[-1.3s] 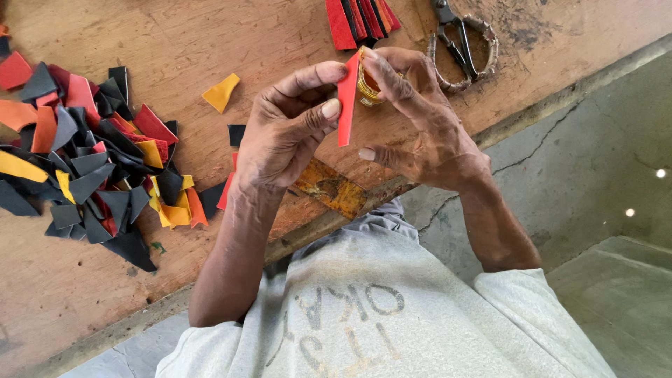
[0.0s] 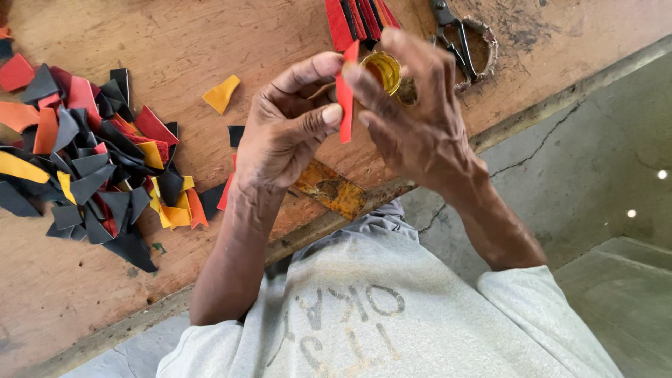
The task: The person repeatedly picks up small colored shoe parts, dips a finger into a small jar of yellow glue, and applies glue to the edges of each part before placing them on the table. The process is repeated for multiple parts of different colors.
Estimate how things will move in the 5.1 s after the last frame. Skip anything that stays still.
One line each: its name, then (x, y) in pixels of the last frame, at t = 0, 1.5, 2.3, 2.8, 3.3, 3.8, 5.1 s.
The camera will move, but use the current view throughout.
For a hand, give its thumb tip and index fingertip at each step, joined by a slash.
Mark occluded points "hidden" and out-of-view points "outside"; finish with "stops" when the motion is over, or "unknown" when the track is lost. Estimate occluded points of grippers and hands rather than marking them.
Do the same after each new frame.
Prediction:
long red leather strip: (346, 92) (336, 100) (331, 83) (322, 58) (351, 19) (336, 30) (336, 30)
yellow leather piece: (220, 93) (220, 93) (220, 93) (220, 93) (220, 93) (220, 93) (289, 106)
left hand: (332, 113)/(332, 64) (326, 106)/(333, 89) (322, 95)/(329, 78) (313, 54)/(317, 50) (341, 22)/(349, 14) (318, 34)/(348, 7) (285, 113)/(280, 86)
right hand: (362, 107)/(356, 80) (356, 151)/(353, 80) (355, 123)/(336, 110) (428, 75)/(452, 20) (442, 94)/(458, 48) (430, 100)/(444, 57) (387, 125)/(386, 88)

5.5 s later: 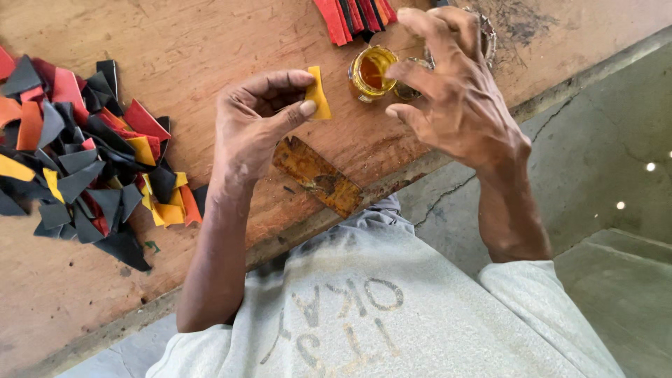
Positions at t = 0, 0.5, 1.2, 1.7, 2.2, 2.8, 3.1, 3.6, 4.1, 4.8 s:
yellow leather piece: (317, 93) (335, 98) (333, 94) (333, 87) (341, 103) (314, 88) (312, 90) (310, 93) (331, 100) (321, 83)
left hand: (310, 107)/(304, 79) (321, 109)/(324, 74) (318, 103)/(324, 67) (316, 95)/(324, 61) (328, 115)/(327, 82) (314, 94)/(313, 62) (309, 100)/(311, 77) (305, 90)/(304, 79) (320, 94)/(323, 83) (311, 77)/(320, 68)
right hand: (392, 119)/(396, 82) (361, 157)/(367, 80) (357, 149)/(358, 98) (356, 143)/(335, 139) (378, 85)/(362, 58) (387, 123)/(385, 79) (378, 122)/(381, 81) (392, 109)/(407, 80) (355, 159)/(354, 86) (354, 141)/(348, 103)

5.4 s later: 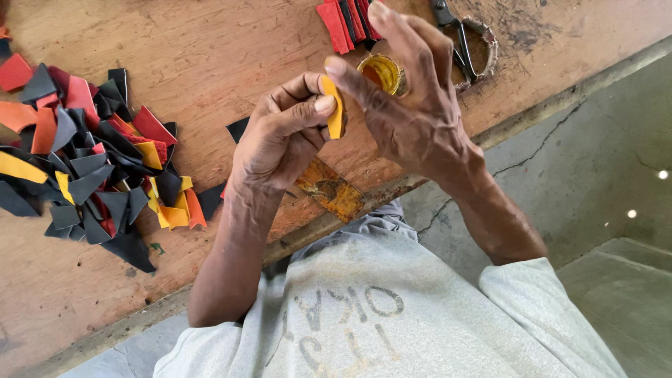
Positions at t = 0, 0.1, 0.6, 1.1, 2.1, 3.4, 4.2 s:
yellow leather piece: (334, 106) (340, 106) (335, 23) (343, 16) (322, 25) stops
wide black leather piece: (237, 129) (237, 129) hidden hidden (260, 106) (322, 94) (330, 94)
left hand: (324, 103)/(332, 90) (330, 106)/(332, 90) (324, 37)/(331, 36) (325, 28)/(337, 25) (278, 120)/(253, 80) (312, 105)/(311, 76) (320, 106)/(320, 73)
right hand: (363, 91)/(337, 71) (378, 61)/(353, 43) (441, 86)/(457, 45) (452, 83)/(468, 37) (389, 124)/(394, 70) (389, 117)/(406, 68) (350, 154)/(357, 74)

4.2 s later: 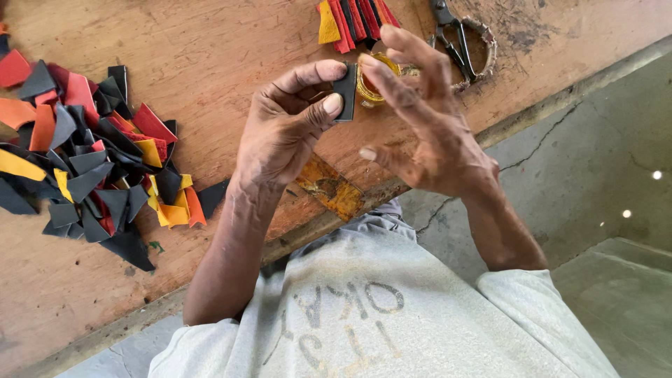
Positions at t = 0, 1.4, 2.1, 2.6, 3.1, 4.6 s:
wide black leather piece: (344, 91) (340, 99) (339, 84) (350, 100) (330, 20) (324, 27)
left hand: (332, 103)/(332, 70) (325, 93)/(325, 81) (325, 82)/(326, 66) (338, 97)/(334, 79) (318, 36)/(317, 29) (282, 98)/(268, 109)
right hand: (360, 152)/(372, 72) (362, 138)/(365, 85) (364, 120)/(358, 92) (398, 67)/(366, 43) (443, 90)/(461, 49) (378, 138)/(384, 86)

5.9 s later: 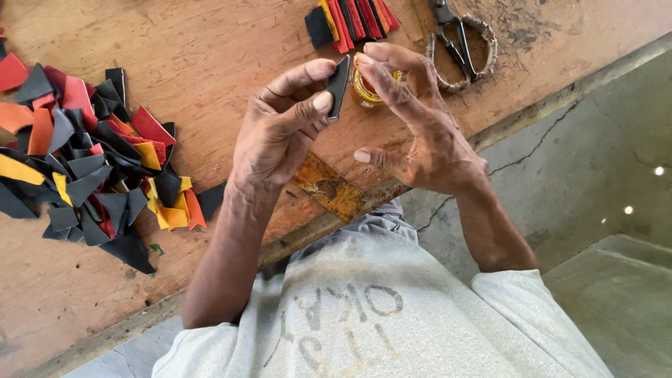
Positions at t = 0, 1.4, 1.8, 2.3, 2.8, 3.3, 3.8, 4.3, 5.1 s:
tapered black leather piece: (338, 87) (331, 97) (329, 98) (338, 98) (332, 87) (326, 78) (339, 94) (315, 43) (330, 26)
left hand: (322, 101)/(324, 69) (324, 112)/(325, 67) (327, 110)/(319, 92) (332, 98)/(328, 62) (323, 89)/(314, 53) (321, 82)/(304, 41) (335, 94)/(325, 47) (307, 49)/(311, 44) (322, 36)/(334, 28)
right hand: (352, 161)/(366, 72) (419, 84)/(388, 61) (420, 101)/(400, 94) (352, 157)/(355, 78) (354, 164)/(347, 96) (356, 125)/(354, 99) (365, 93)/(350, 69) (431, 88)/(448, 41) (430, 92)/(437, 54)

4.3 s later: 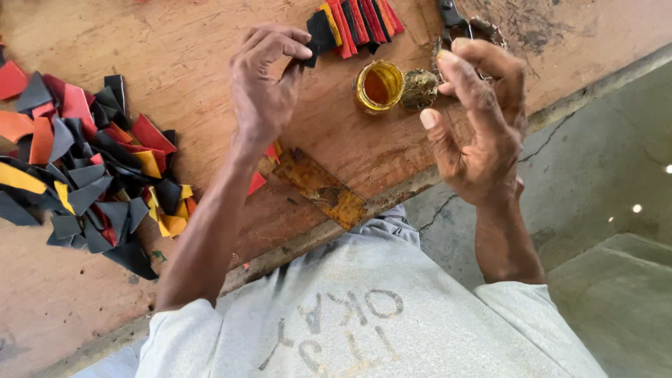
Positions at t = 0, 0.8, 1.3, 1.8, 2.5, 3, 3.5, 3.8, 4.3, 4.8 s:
tapered black leather piece: (310, 53) (326, 34) (308, 46) stops
pointed red leather piece: (271, 151) (271, 151) (271, 151) (271, 151) (257, 149) (257, 146) (258, 137) (275, 123) (330, 141) (332, 142)
left hand: (301, 59)/(305, 56) (318, 44)/(330, 37) (299, 67)/(304, 50) (252, 155)/(254, 139) (245, 148)/(236, 131) (265, 153)/(254, 129) (245, 139)/(251, 115) (267, 125)/(261, 108) (319, 147)/(316, 115) (319, 148)/(317, 117)
right hand: (425, 105)/(441, 59) (424, 107)/(431, 70) (404, 125)/(408, 78) (379, 166)/(377, 113) (368, 155)/(375, 112) (376, 149)/(374, 106) (388, 162)/(376, 120) (402, 145)/(424, 104) (341, 216)/(348, 129) (342, 199)/(344, 129)

